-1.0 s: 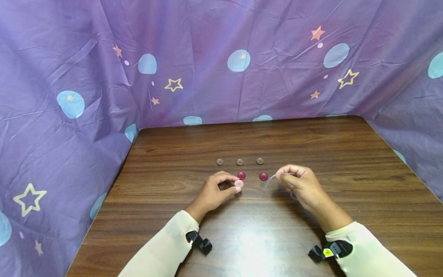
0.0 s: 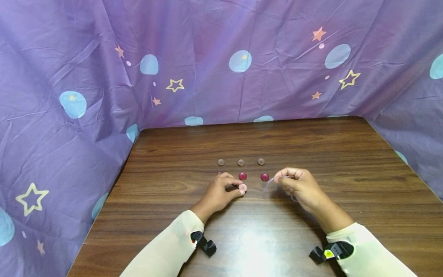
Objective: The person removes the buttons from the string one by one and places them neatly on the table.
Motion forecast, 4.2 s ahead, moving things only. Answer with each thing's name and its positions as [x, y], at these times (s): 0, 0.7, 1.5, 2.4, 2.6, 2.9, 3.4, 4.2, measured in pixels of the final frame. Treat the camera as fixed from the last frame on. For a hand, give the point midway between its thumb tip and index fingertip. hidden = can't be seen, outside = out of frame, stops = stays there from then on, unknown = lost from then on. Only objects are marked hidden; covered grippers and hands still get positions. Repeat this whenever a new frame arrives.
light pink button: hidden hidden hidden [280, 177] [283, 178] [282, 177] [277, 180] [289, 178]
thin purple string: [273, 179] [272, 180] [272, 180] [274, 176] [270, 177] [271, 179] [271, 184] [305, 197]
right hand: [280, 179] [279, 179] [278, 179] [279, 178] [278, 178] [280, 175] [278, 180] [293, 179]

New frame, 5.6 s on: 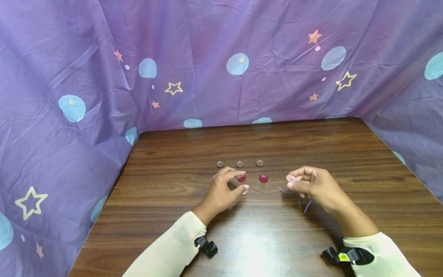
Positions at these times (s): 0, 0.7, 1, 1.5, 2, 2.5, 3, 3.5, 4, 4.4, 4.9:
thin purple string: [308, 203] [309, 202] [311, 202] [310, 201] [310, 203] [311, 202] [293, 178] [299, 172] [308, 167] [315, 163] [324, 159]
left hand: [252, 179] [274, 175] [282, 176] [291, 177] stops
right hand: [292, 180] [294, 175] [295, 175] [294, 176] [293, 177] [293, 177] [298, 176] [306, 170] [316, 166] [322, 163] [329, 160]

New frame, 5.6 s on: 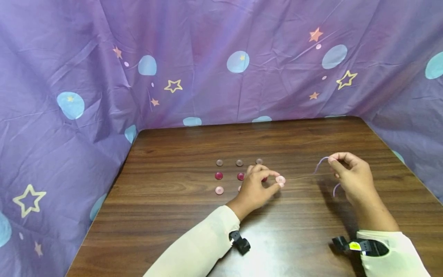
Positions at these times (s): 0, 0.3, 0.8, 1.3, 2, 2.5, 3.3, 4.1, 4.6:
light pink button: [280, 180] [276, 182] [268, 184] [266, 185] [266, 189] stops
left hand: [285, 179] [281, 181] [273, 183] [272, 184] [272, 188] stops

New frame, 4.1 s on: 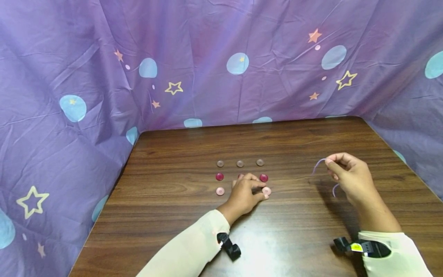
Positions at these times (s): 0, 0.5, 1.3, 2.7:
left hand: [273, 189] [272, 189] [266, 185] [227, 171]

